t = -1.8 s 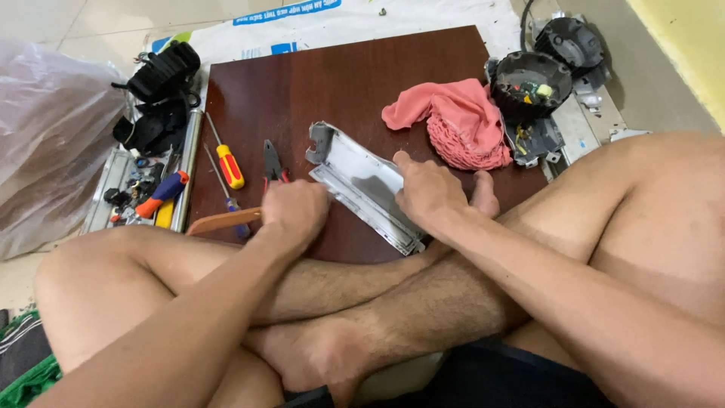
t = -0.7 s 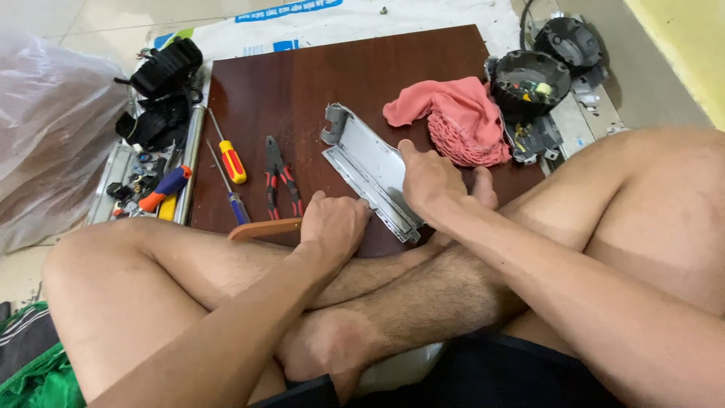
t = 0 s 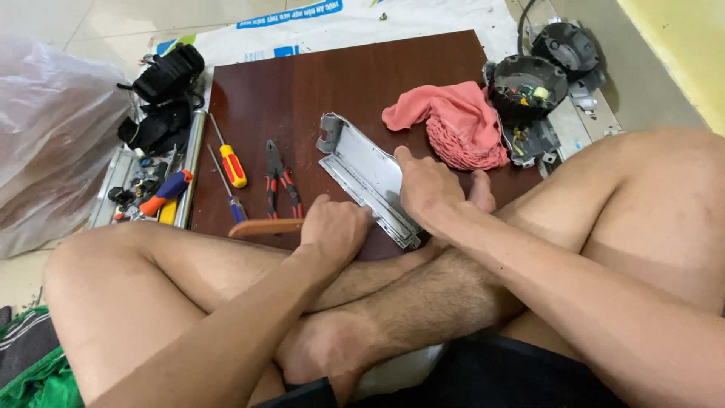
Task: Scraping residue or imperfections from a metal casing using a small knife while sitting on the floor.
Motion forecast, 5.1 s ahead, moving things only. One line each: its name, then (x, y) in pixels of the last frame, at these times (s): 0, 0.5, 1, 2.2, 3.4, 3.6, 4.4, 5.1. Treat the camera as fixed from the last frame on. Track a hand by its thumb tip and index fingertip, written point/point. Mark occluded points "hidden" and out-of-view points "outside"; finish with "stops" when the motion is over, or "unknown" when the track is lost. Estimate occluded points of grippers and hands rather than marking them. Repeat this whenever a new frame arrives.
gray metal casing: (368, 177) (364, 176) (366, 178) (362, 176) (367, 165) stops
small wooden-handled knife: (298, 226) (298, 228) (284, 227) (299, 233) (304, 222) (306, 226) (305, 230) (311, 235)
left hand: (353, 219)/(357, 228) (353, 220)/(358, 228) (340, 208)/(342, 219) (358, 220)/(356, 227) (357, 220)/(360, 224) (356, 222)/(360, 226) (354, 225)/(358, 222) (357, 226)/(360, 228)

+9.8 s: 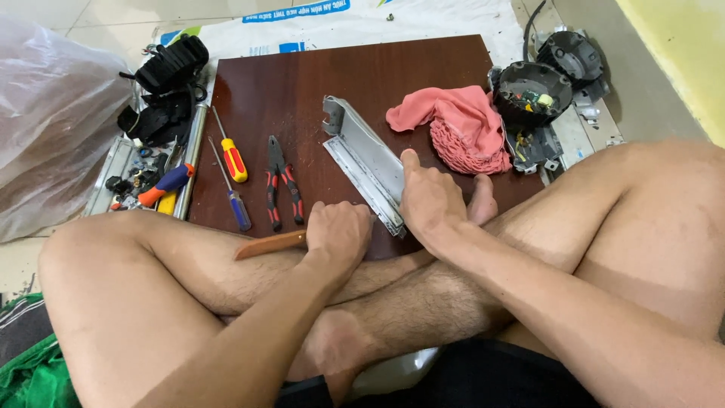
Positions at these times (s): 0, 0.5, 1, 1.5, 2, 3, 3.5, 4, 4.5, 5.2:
small wooden-handled knife: (302, 238) (305, 229) (304, 227) (312, 235) (308, 242) (306, 226) (306, 204) (304, 225) (305, 227) (304, 248)

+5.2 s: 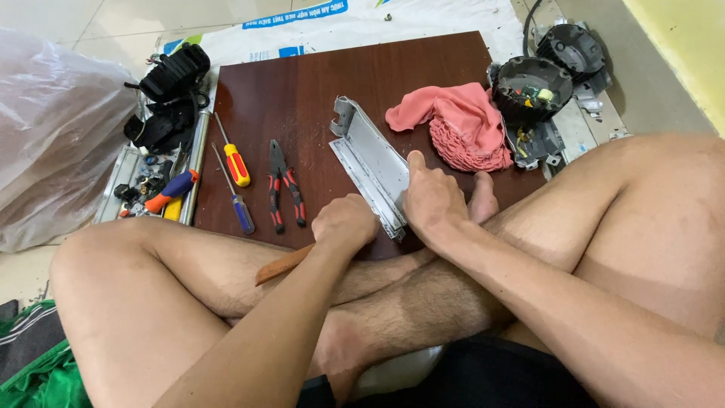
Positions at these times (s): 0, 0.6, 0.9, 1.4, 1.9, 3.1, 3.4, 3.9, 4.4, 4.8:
small wooden-handled knife: (308, 250) (312, 242) (306, 218) (310, 232) (308, 233) (302, 238) (303, 244) stops
left hand: (358, 215)/(354, 221) (357, 221)/(357, 226) (356, 217)/(355, 225) (356, 220)/(357, 227) (362, 224)/(364, 227) (363, 232)/(355, 240) (366, 231)/(356, 243) (370, 236)/(362, 245) (371, 234)/(359, 244) (364, 232)/(357, 242)

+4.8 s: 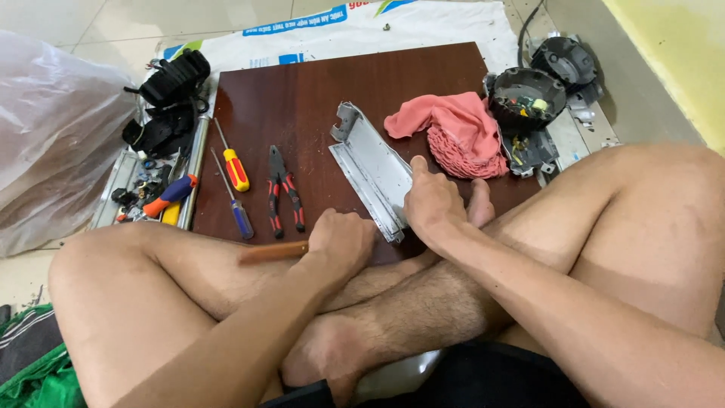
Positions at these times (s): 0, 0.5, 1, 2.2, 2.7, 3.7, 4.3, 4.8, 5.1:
gray metal casing: (374, 170) (374, 168) (373, 166) (359, 170) (396, 154) (390, 158) (372, 185) stops
small wooden-handled knife: (305, 248) (304, 251) (302, 247) (310, 236) (271, 226) (284, 216) stops
blue-handled screwdriver: (233, 199) (233, 199) (233, 199) (233, 199) (233, 199) (271, 170) (298, 186) (355, 203) (355, 205)
left hand: (360, 237)/(354, 247) (356, 239)/(351, 248) (355, 236)/(354, 245) (359, 227)/(360, 233) (334, 204)/(329, 213) (273, 183)/(272, 173) (328, 200)/(329, 202) (349, 198)/(338, 198) (352, 199)/(338, 196)
right hand: (416, 194)/(415, 179) (419, 192)/(417, 178) (419, 190)/(416, 178) (412, 193)/(403, 179) (440, 178)/(435, 162) (442, 173)/(441, 156) (428, 187)/(418, 165) (426, 187)/(415, 172) (434, 185)/(420, 171)

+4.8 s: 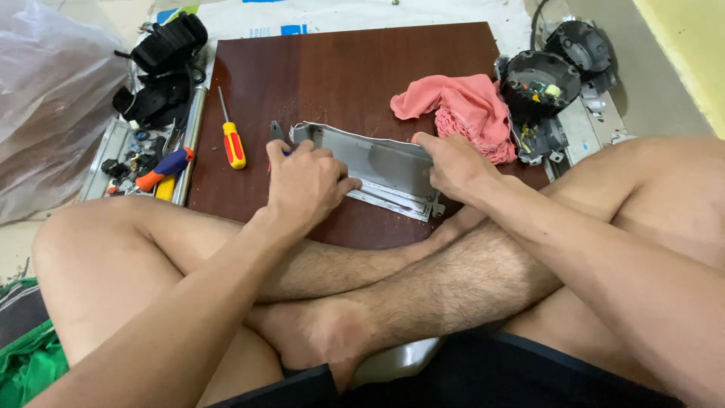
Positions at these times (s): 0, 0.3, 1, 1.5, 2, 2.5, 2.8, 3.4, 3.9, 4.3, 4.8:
gray metal casing: (372, 169) (376, 170) (416, 117) (409, 92) (470, 100) (473, 105) (473, 106) (480, 95) (479, 93) (472, 113) (482, 70)
small wooden-handled knife: (285, 196) (285, 196) (285, 196) (285, 196) (285, 196) (234, 189) (279, 197) stops
blue-handled screwdriver: (358, 186) (358, 188) (261, 152) (248, 166) (248, 166) (262, 139) (258, 149) (249, 172) stops
red and black pliers: (276, 134) (276, 134) (276, 134) (276, 134) (276, 134) (280, 141) (282, 110) (356, 163) (377, 160) (370, 179) (328, 186)
left hand: (352, 181)/(340, 180) (354, 182)/(340, 178) (282, 151)/(260, 148) (374, 169)/(374, 171) (305, 172)/(259, 162) (281, 157)/(257, 164) (285, 134)/(280, 126) (345, 185)/(335, 186) (360, 180)/(352, 182) (346, 203)/(346, 203) (325, 203)/(322, 198)
right hand: (432, 173)/(421, 156) (440, 171)/(426, 156) (431, 147)/(442, 147) (431, 85)/(424, 119) (457, 130)/(458, 126) (451, 129)/(483, 132) (452, 128)/(481, 135) (462, 121)/(492, 129) (490, 96)/(496, 117) (498, 98)/(513, 130) (478, 104)/(496, 103)

